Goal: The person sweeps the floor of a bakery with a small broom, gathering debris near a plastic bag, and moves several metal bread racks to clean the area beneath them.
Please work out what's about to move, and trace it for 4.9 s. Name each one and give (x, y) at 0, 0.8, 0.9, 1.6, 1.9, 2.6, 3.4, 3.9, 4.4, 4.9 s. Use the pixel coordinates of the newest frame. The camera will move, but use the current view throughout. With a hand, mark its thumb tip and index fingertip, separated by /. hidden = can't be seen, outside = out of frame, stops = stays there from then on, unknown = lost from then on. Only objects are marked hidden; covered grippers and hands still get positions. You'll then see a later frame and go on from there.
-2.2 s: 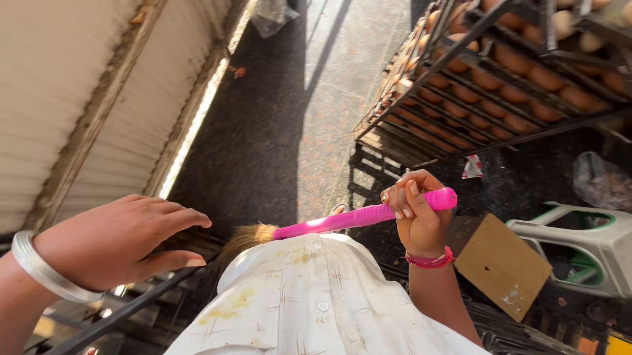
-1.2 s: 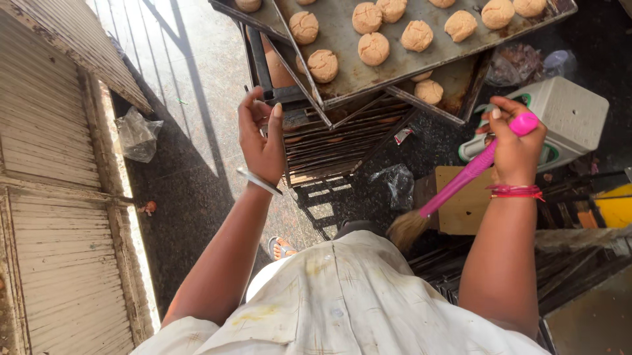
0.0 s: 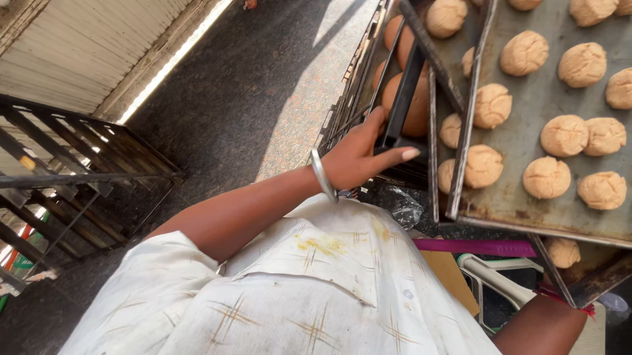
pink-handled grass broom: (459, 246) (368, 237) (358, 237) (347, 245) (382, 183) (377, 103) (383, 30) (380, 37) (343, 35) (346, 9)
metal rack loaded with trays of buns and cookies: (474, 128) (346, 131) (321, 125) (123, 140) (123, 140) (188, 128) (223, 106) (220, 103) (204, 90) (191, 84)
left hand: (413, 155)/(400, 124) (201, 168)/(195, 162) (165, 146)/(169, 155) outside (162, 272)/(105, 289) (290, 201)/(260, 189) (269, 199)/(225, 243) (262, 197)/(228, 204) (229, 203)/(215, 208) (208, 203)/(194, 209)
right hand: (610, 215)/(615, 201) (499, 212)/(510, 206) (481, 202)/(491, 196) (378, 221)/(364, 211) (379, 126)/(372, 122) (359, 35)/(357, 23) (325, 33)/(309, 1) (340, 43)/outside (308, 11)/outside (294, 4)/outside

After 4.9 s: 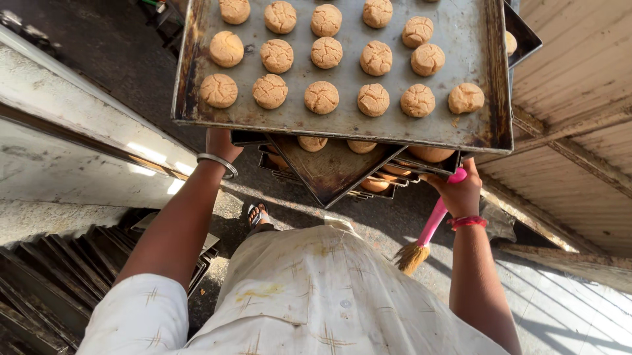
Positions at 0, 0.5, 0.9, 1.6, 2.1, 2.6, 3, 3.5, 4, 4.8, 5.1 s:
pink-handled grass broom: (433, 221) (423, 216) (375, 181) (377, 223) (389, 251) (413, 241) (425, 183) (531, 277) (516, 281) (568, 323) (504, 249)
metal rack loaded with trays of buns and cookies: (346, 108) (345, 86) (341, 62) (286, 70) stops
left hand: (246, 129)/(240, 119) (254, 117)/(224, 109) (246, 68)/(196, 35) (341, 184)/(334, 175) (378, 213)/(370, 204) (370, 198)/(363, 191) (405, 203)/(397, 196) (480, 214)/(466, 210) (525, 215)/(510, 210) (568, 194)/(554, 189) (578, 213)/(564, 209)
right hand: (425, 176)/(448, 153) (408, 162)/(433, 159) (377, 130)/(396, 122) (378, 245)/(384, 241) (397, 295)/(398, 288) (411, 279)/(414, 265) (428, 230)/(433, 216) (508, 296)/(512, 293) (487, 329)/(500, 325) (519, 315)/(524, 323) (471, 310)/(481, 311)

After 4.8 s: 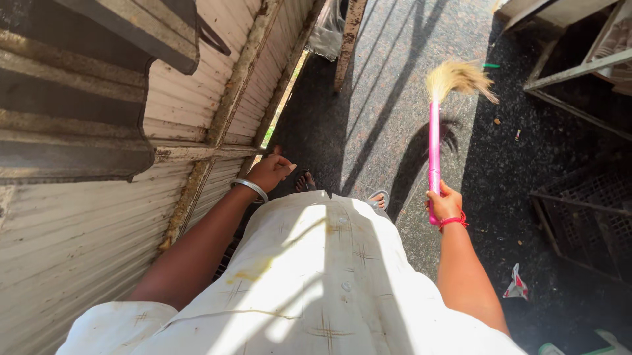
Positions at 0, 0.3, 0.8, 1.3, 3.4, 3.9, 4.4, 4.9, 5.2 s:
pink-handled grass broom: (434, 133) (356, 185) (476, 146) (340, 207) (617, 16) outside outside outside outside
white corrugated metal door: (351, 39) (351, 39) (351, 39) (351, 39) hidden hidden outside outside outside
left hand: (294, 166)/(288, 168) (315, 159)/(311, 159) (318, 191)/(314, 191) (301, 200)/(298, 201) unknown
right hand: (425, 194)/(433, 180) (420, 254)/(421, 235) (475, 206)/(481, 186) (384, 219)/(375, 206) outside outside outside outside outside

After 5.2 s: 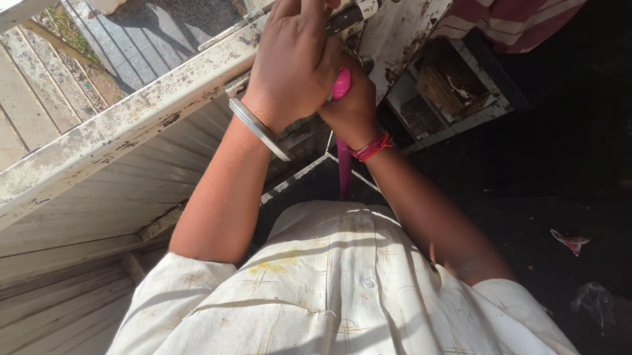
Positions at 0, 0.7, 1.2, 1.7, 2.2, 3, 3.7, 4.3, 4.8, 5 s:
pink-handled grass broom: (345, 158) (379, 78) (463, 164) (544, 237) outside (595, 246) (546, 228) outside (537, 293) (554, 284)
white corrugated metal door: (148, 168) (146, 168) (268, 99) (268, 99) (268, 99) (268, 99) (268, 99) (268, 99) (268, 99) hidden
left hand: (331, 41)/(329, 14) (337, 22)/outside (445, 154)/(455, 123) (447, 239)/(447, 220) (523, 225)/(512, 209) (510, 180)/(496, 175) (555, 205)/(539, 198) (629, 267)/(608, 253) (622, 278)/(602, 266) (628, 284)/(607, 272)
right hand: (309, 88)/(327, 52) (348, 72)/(363, 44) (511, 120)/(495, 132) (572, 210)/(554, 211) outside (560, 245)/(563, 247) (536, 242)/(541, 245) outside (527, 334)/(522, 332) (541, 312)/(534, 309)

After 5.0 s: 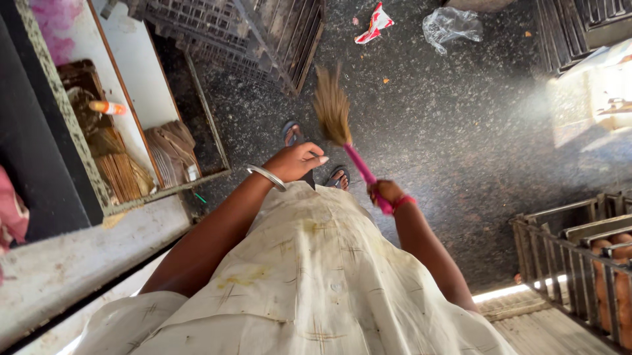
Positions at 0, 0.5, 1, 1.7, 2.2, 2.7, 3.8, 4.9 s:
pink-handled grass broom: (352, 153) (431, 113) (369, 129) (483, 163) (513, 84) (522, 59) (453, 20) outside
empty metal rack with wire mesh shelves: (242, 37) (242, 37) (242, 37) (242, 37) (242, 37) (242, 37) (242, 37) outside
small crumpled clear plastic bag: (451, 28) (451, 28) (451, 28) (451, 28) (451, 28) (410, 15) outside outside
left hand: (325, 160)/(321, 154) (344, 99)/(340, 98) (338, 85)/(334, 86) (359, 70)/(354, 75) (429, 57)/(417, 59) (402, 54)/(395, 60) (369, 39)/(369, 37) outside
right hand: (367, 184)/(365, 185) (425, 199)/(426, 192) (362, 163)/(364, 165) (430, 188)/(439, 190) (484, 121)/(487, 117) (525, 139)/(537, 117) (449, 74)/(451, 80) outside

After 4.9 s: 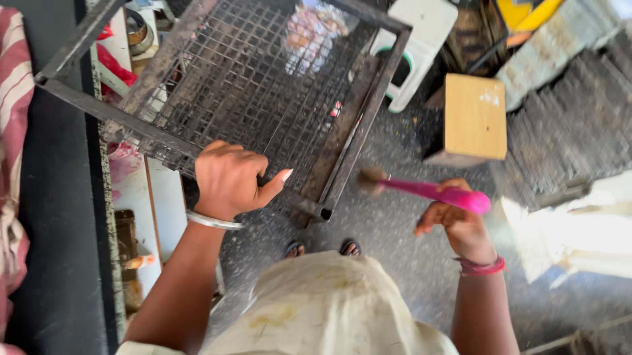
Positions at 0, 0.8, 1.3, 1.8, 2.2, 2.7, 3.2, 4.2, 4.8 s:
pink-handled grass broom: (415, 188) (406, 256) (478, 274) (558, 276) outside (602, 323) outside outside outside
empty metal rack with wire mesh shelves: (242, 99) (298, 111) (300, 157) (299, 224) (326, 291) (357, 345) outside outside outside
right hand: (443, 218)/(432, 192) (381, 226)/(375, 216) (458, 249)/(470, 249) (552, 265)/(556, 257) outside outside/(594, 340) outside outside outside

